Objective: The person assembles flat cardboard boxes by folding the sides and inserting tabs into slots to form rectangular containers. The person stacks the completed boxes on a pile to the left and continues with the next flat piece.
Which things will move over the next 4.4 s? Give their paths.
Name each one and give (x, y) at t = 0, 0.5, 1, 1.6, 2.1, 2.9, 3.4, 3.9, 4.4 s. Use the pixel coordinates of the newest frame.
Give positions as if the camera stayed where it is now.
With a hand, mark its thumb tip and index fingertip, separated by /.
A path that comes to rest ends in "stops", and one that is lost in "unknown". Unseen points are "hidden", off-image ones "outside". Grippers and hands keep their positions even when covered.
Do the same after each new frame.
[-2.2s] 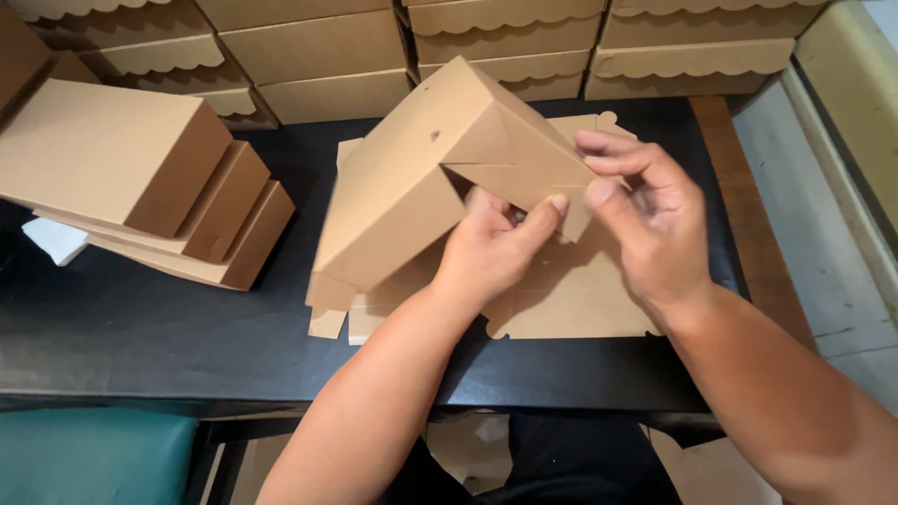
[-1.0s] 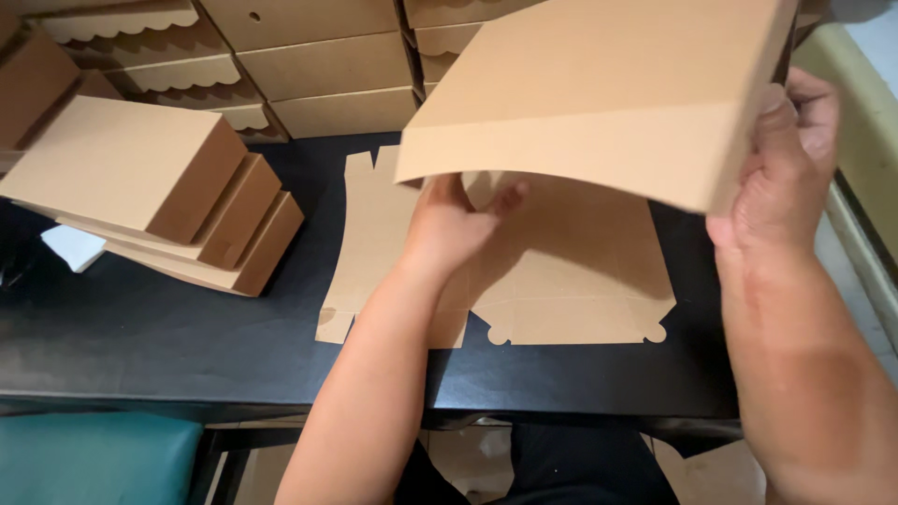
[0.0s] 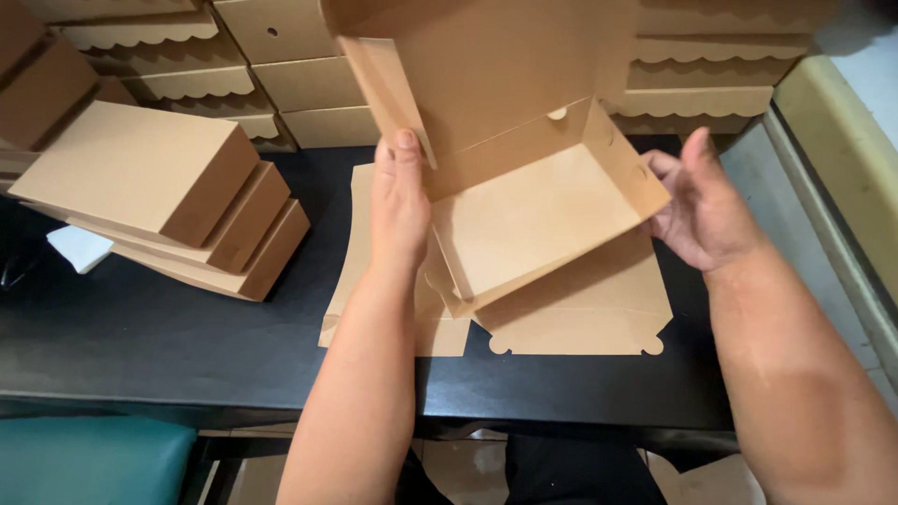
brown cardboard box with hinged lid: (512, 154) (536, 187) (602, 156) (609, 164) (639, 152) (628, 167) (632, 170) (636, 160) (643, 149)
left hand: (404, 140)/(426, 132) (431, 139)/(455, 143) (463, 157)/(488, 142) (519, 222)/(504, 144) (583, 241)/(534, 149) (548, 205)/(564, 175) (552, 231)/(558, 221) (574, 222)/(547, 153) (543, 192)/(524, 169)
right hand: (691, 145)/(623, 171) (629, 171)/(605, 155) (715, 137)/(720, 99) (756, 103)/(798, 80) (588, 212)/(581, 184) (580, 221)/(574, 202) (577, 225)/(573, 205) (586, 218)/(584, 177) (564, 225)/(574, 176)

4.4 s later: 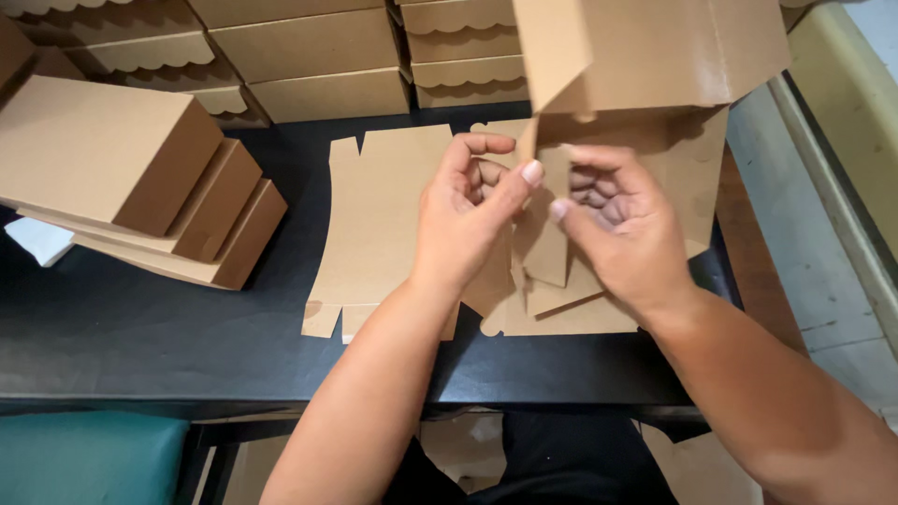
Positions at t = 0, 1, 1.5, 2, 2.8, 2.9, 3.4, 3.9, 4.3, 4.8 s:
brown cardboard box with hinged lid: (638, 126) (660, 112) (638, 130) (644, 131) (635, 131) (638, 131) (642, 133) (643, 133) (642, 119) (651, 121)
left hand: (531, 173)/(511, 147) (535, 204)/(524, 166) (541, 190)/(524, 163) (537, 185)/(525, 155) (524, 173)/(505, 140) (523, 174)/(510, 143) (523, 169)/(517, 145) (522, 174)/(527, 151) (535, 175)/(529, 152) (545, 190)/(541, 175)
right hand: (554, 208)/(565, 155) (574, 211)/(561, 194) (565, 196)/(549, 179) (569, 192)/(543, 171) (572, 196)/(555, 165) (570, 197)/(557, 163) (576, 191)/(562, 160) (578, 195)/(558, 167) (566, 204)/(558, 167) (562, 203)/(575, 148)

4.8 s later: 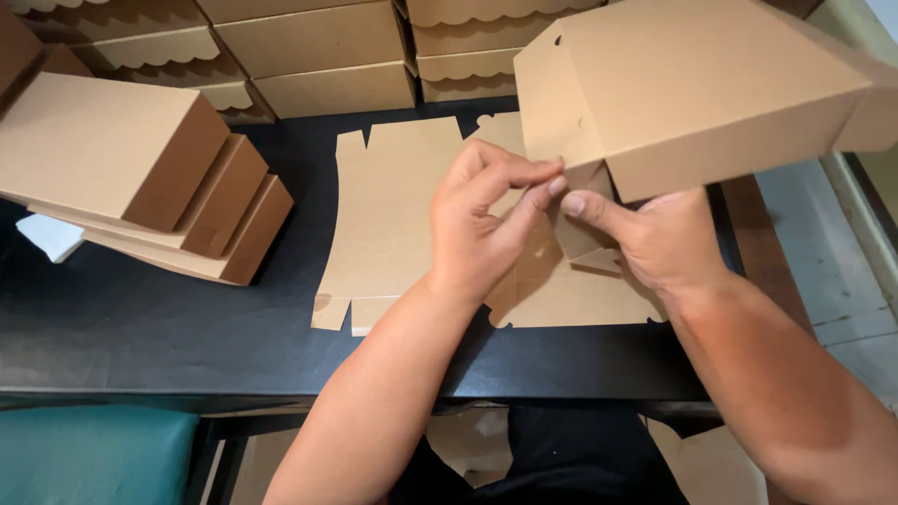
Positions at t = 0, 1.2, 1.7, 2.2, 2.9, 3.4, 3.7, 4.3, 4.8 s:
left hand: (557, 186)/(553, 170) (583, 213)/(570, 159) (583, 212)/(566, 171) (566, 208)/(561, 149) (571, 190)/(556, 170) (565, 183)/(542, 173) (560, 182)/(536, 174) (557, 179)/(533, 173) (550, 176)/(542, 164)
right hand: (574, 199)/(588, 143) (624, 153)/(612, 139) (612, 167)/(600, 147) (614, 161)/(601, 148) (597, 166)/(596, 144) (590, 177)/(587, 162) (592, 178)/(578, 164) (592, 177)/(576, 163) (598, 171)/(596, 140)

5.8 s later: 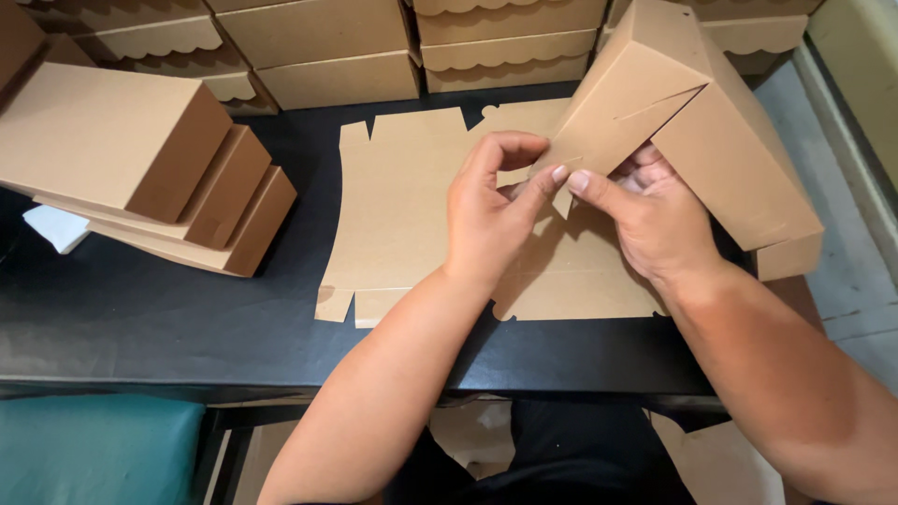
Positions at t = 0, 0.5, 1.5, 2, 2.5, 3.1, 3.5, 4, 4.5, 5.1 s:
brown cardboard box with hinged lid: (673, 119) (664, 103) (613, 121) (537, 118) (557, 134) (559, 145) (560, 152) (549, 165) (533, 165) (549, 181)
left hand: (561, 170)/(541, 144) (579, 182)/(542, 121) (563, 177)/(516, 104) (420, 103)/(423, 87) (453, 138)/(464, 118) (459, 112)/(483, 109) (468, 123)/(469, 131) (454, 130)/(436, 102) (444, 134)/(414, 108) (467, 145)/(421, 111)
right hand: (581, 179)/(590, 133) (583, 176)/(585, 146) (542, 229)/(536, 203) (671, 103)/(683, 62) (678, 87)/(681, 56) (678, 95)/(730, 42) (670, 111)/(705, 73) (645, 139)/(626, 112) (610, 162)/(640, 85) (589, 183)/(596, 124)

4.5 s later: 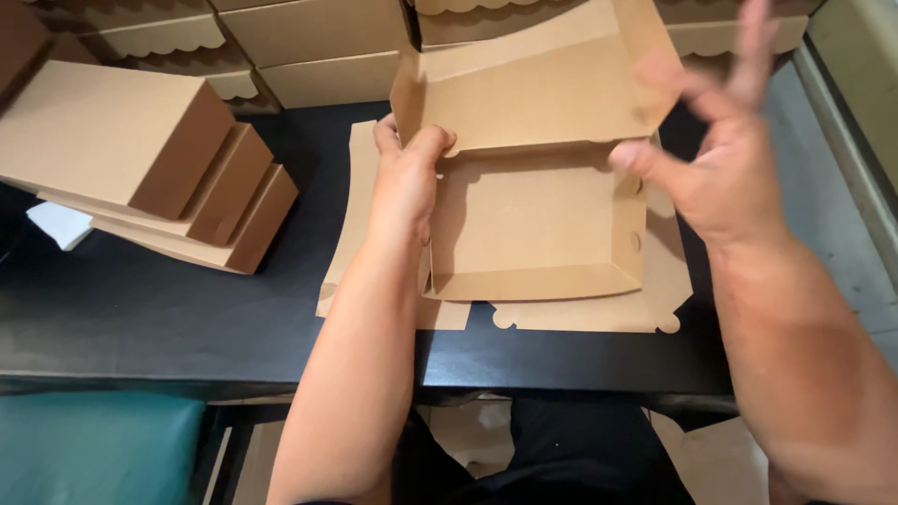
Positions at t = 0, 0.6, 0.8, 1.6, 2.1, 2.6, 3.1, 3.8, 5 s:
brown cardboard box with hinged lid: (533, 161) (549, 177) (564, 193) (578, 213) (573, 215) (562, 215) (557, 202) (555, 177) (505, 164)
left hand: (444, 130)/(415, 104) (467, 141)/(422, 108) (493, 153)/(444, 106) (520, 180)/(521, 176) (522, 176)/(520, 173) (445, 119)/(438, 95) (451, 143)/(440, 125) (444, 114)/(446, 99) (558, 165)/(542, 161)
right hand: (611, 158)/(641, 80) (589, 179)/(596, 120) (571, 185)/(568, 150) (586, 190)/(589, 164) (591, 184)/(591, 152) (731, 77)/(732, 70) (653, 114)/(639, 106) (691, 88)/(696, 66) (571, 221)/(608, 120)

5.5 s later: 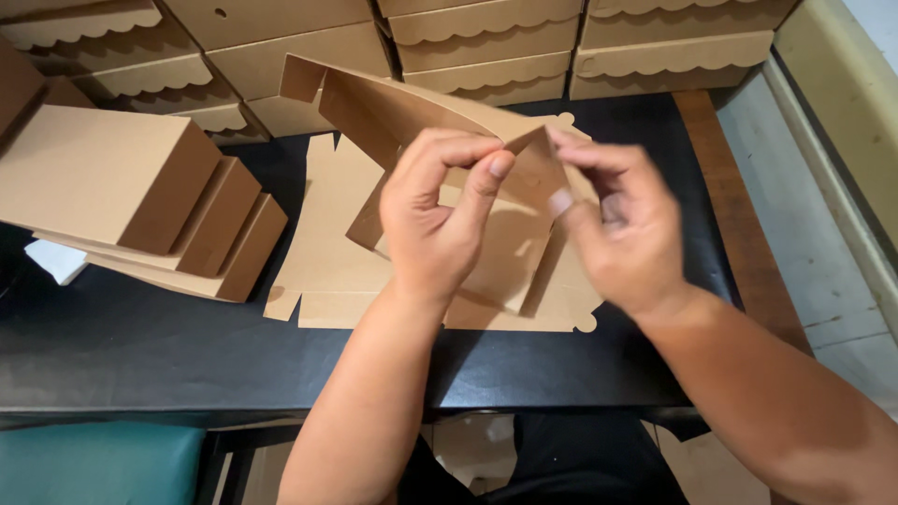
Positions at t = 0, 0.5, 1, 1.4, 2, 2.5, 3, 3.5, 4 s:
brown cardboard box with hinged lid: (456, 175) (439, 163) (435, 167) (447, 161) (425, 169) stops
left hand: (504, 160)/(494, 150) (529, 173)/(515, 172) (528, 179)/(511, 180) (514, 173)/(503, 170) (540, 189)/(519, 190) (538, 184)/(522, 180) (542, 184)/(524, 181) (548, 188)/(534, 182) (541, 182)/(545, 170)
right hand: (556, 198)/(568, 152) (578, 172)/(575, 154) (577, 173)/(583, 161) (585, 169)/(591, 160) (565, 180)/(573, 174) (560, 191)/(566, 174) (560, 196)/(571, 173) (564, 186)/(574, 176) (562, 187)/(574, 181)

